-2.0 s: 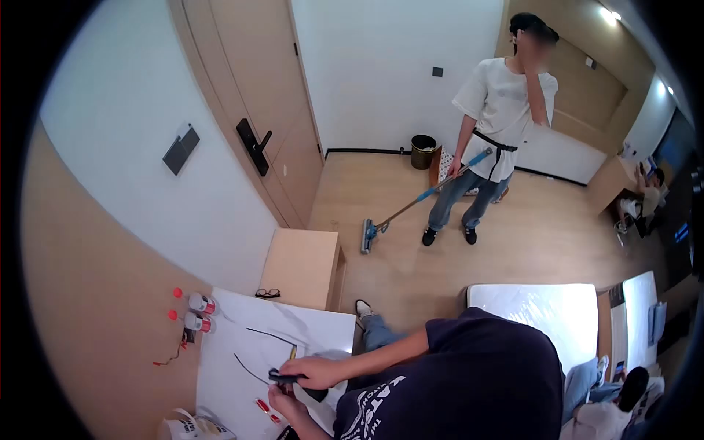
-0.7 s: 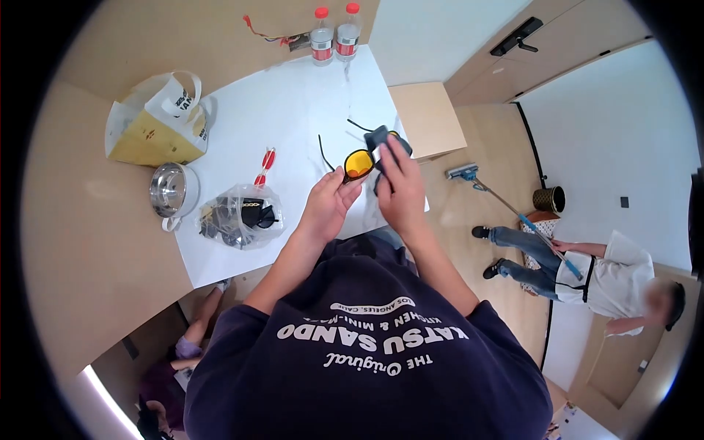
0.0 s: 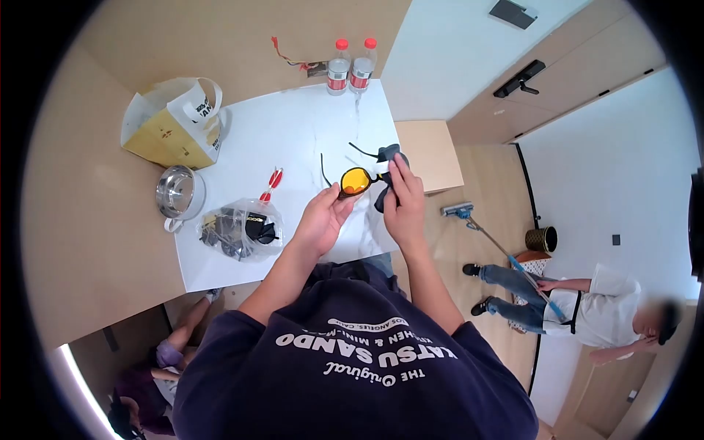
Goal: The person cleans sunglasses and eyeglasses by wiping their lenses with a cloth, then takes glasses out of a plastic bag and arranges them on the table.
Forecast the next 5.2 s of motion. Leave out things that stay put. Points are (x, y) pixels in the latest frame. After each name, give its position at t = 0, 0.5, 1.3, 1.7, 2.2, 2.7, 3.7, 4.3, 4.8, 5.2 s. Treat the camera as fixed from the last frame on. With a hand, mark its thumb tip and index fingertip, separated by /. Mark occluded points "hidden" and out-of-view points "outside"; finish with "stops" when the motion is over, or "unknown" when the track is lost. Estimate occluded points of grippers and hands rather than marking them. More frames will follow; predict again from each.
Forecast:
black-framed sunglasses with yellow lenses: (372, 175) (376, 180) (365, 196) (338, 198) (335, 202) (327, 206) (352, 214) (338, 225) (297, 235) (278, 223)
dark gray cleaning cloth: (387, 167) (356, 194) (405, 203) (388, 228) (356, 216) (333, 220) (366, 228) stops
left hand: (334, 183)/(349, 182) (337, 195)/(349, 194) (328, 200)/(335, 200) (306, 194)/(312, 187) (302, 195)/(311, 190) (309, 207)/(313, 199) (317, 201)/(321, 196) (304, 220)/(312, 218) (279, 246)/(277, 247) (266, 259)/(245, 248)
right hand: (394, 191)/(392, 164) (361, 227)/(342, 209) (413, 211)/(416, 185) (395, 240)/(396, 215) (363, 234)/(358, 212) (331, 225)/(325, 203) (401, 194)/(379, 198) (359, 197)/(357, 203) (317, 212)/(315, 209) (298, 202)/(297, 203)

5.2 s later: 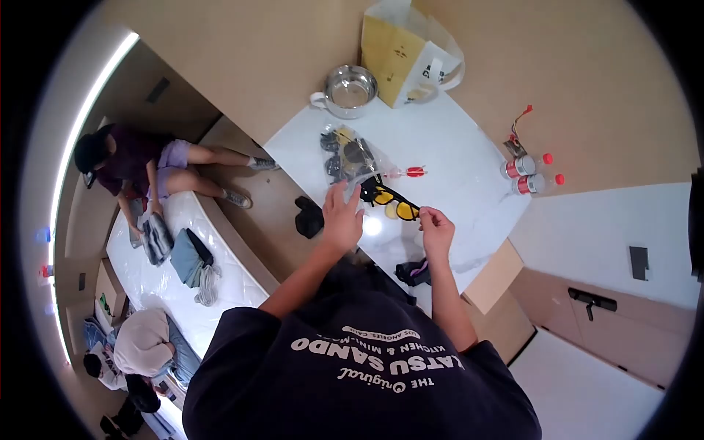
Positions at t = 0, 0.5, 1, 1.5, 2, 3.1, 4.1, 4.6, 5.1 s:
thin-framed sunglasses with red lenses: (405, 173) (405, 173) (405, 173) (435, 192) (419, 230) (439, 257) (444, 295) stops
left hand: (360, 213)/(359, 189) (353, 257)/(351, 236) (405, 235)/(408, 223) (433, 215)/(432, 205) (424, 233)/(422, 231) (415, 266)/(417, 251) (448, 288)/(451, 288) (453, 277)/(452, 277) (460, 280)/(460, 280)
right hand: (422, 211)/(419, 209) (348, 204)/(353, 180) (413, 264)/(410, 260) (450, 293)/(446, 291) (430, 292)/(434, 280) (451, 276)/(451, 275) (460, 325)/(457, 324) (467, 324)/(464, 320) (392, 323)/(389, 317)

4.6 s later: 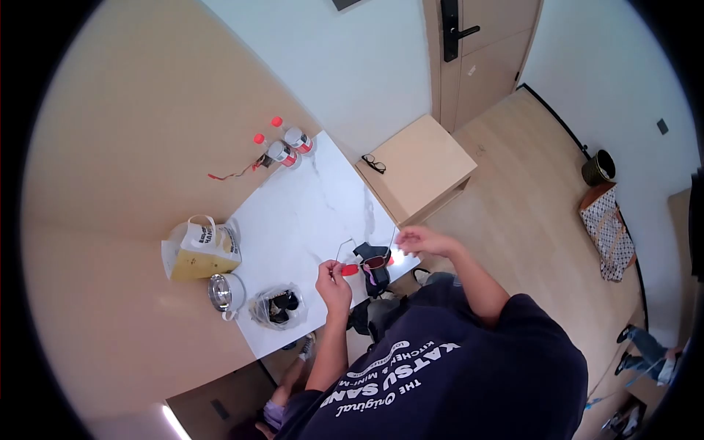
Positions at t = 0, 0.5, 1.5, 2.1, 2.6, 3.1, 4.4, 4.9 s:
dark gray cleaning cloth: (373, 267) (373, 267) (373, 267) (373, 267) (373, 267) (370, 268) (360, 260) (362, 263)
thin-framed sunglasses with red lenses: (362, 266) (374, 263) (323, 280) (320, 260) (320, 258) (325, 251) (335, 266) (344, 279)
left hand: (336, 265)/(336, 264) (344, 254)/(346, 253) (294, 285)/(295, 284) (290, 260)/(292, 258) (293, 255)/(295, 253) (296, 243)/(298, 241) (321, 255)/(323, 253) (332, 281)/(331, 279)
right hand: (402, 246)/(400, 247) (424, 301)/(423, 299) (410, 295)/(413, 290) (400, 299)/(405, 296) (395, 305)/(402, 305) (381, 279)/(380, 264) (358, 278)/(359, 258) (362, 282)/(356, 264)

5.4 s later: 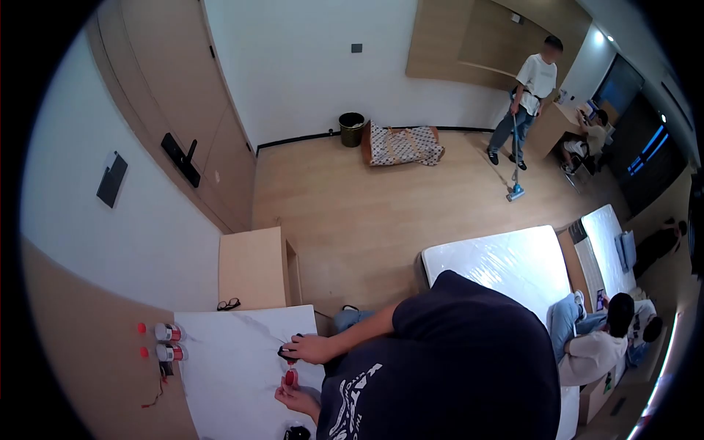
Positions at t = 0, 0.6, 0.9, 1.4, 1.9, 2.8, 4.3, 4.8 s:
dark gray cleaning cloth: (289, 352) (280, 354) (263, 349) (259, 355) (265, 362) (283, 328) (304, 242) (299, 240)
thin-framed sunglasses with red lenses: (290, 372) (264, 370) (250, 369) (245, 376) (249, 378) (264, 337) (302, 230) (299, 224)
left hand: (281, 385)/(283, 383) (256, 388)/(255, 384) (242, 390)/(239, 387) (234, 397)/(233, 395) (236, 399)/(235, 395) (244, 354)/(244, 350) (294, 229)/(294, 228) (290, 220)/(291, 221)
right hand: (305, 358)/(284, 353) (282, 361)/(264, 354) (269, 357)/(246, 346) (271, 363)/(246, 355) (276, 370)/(253, 365) (291, 334)/(271, 322) (316, 241)/(308, 224) (312, 237)/(301, 222)

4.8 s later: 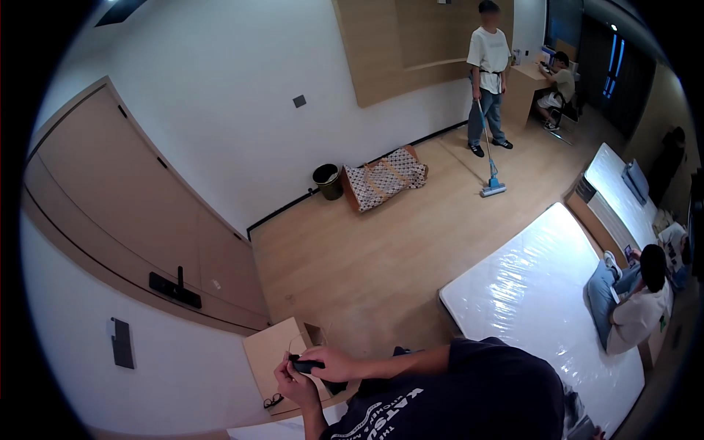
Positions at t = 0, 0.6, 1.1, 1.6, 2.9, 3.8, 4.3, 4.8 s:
dark gray cleaning cloth: (307, 365) (302, 345) (302, 354) (313, 366) (351, 308) (346, 321) (359, 311) (346, 316)
thin-framed sunglasses with red lenses: (298, 362) (296, 340) (293, 354) (321, 348) (343, 327) stops
left hand: (288, 362)/(290, 361) (282, 343)/(283, 341) (274, 362)/(279, 359) (313, 371)/(317, 365) (328, 344)/(337, 339) (331, 343)/(339, 335) (323, 344)/(333, 339) (325, 344)/(337, 338)
right hand: (314, 372)/(299, 359) (310, 352)/(298, 340) (310, 360)/(295, 345) (321, 371)/(306, 360) (356, 316)/(353, 299) (355, 335)/(347, 319) (364, 316)/(363, 298) (357, 331)/(349, 316)

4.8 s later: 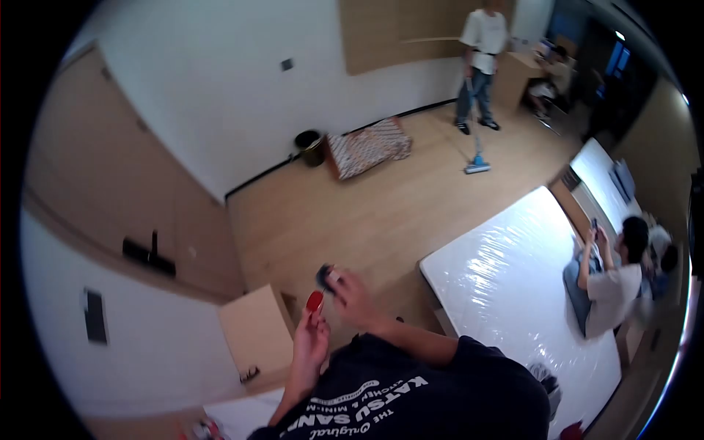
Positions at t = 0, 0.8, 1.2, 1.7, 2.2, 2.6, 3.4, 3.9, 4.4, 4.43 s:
dark gray cleaning cloth: (327, 278) (325, 280) (320, 285) (306, 298) (339, 271) (320, 293) (320, 310) (325, 331) (337, 376) (336, 376)
thin-framed sunglasses with red lenses: (320, 290) (315, 293) (316, 289) (313, 285) (325, 287) (322, 285) (322, 303) (321, 333) (336, 352) (335, 353)
left hand: (302, 310)/(316, 303) (297, 310)/(309, 303) (297, 309)/(309, 305) (294, 310)/(305, 308) (307, 304)/(322, 299) (302, 305)/(316, 302) (308, 326)/(314, 322) (310, 355)/(317, 345) (328, 378)/(335, 369) (327, 379)/(334, 370)
right hand: (338, 295)/(330, 278) (333, 297)/(327, 277) (329, 302)/(322, 282) (322, 313)/(310, 295) (346, 285)/(342, 264) (332, 305)/(322, 287) (338, 320)/(322, 304) (340, 338)/(324, 324) (354, 384)/(338, 374) (352, 381)/(336, 370)

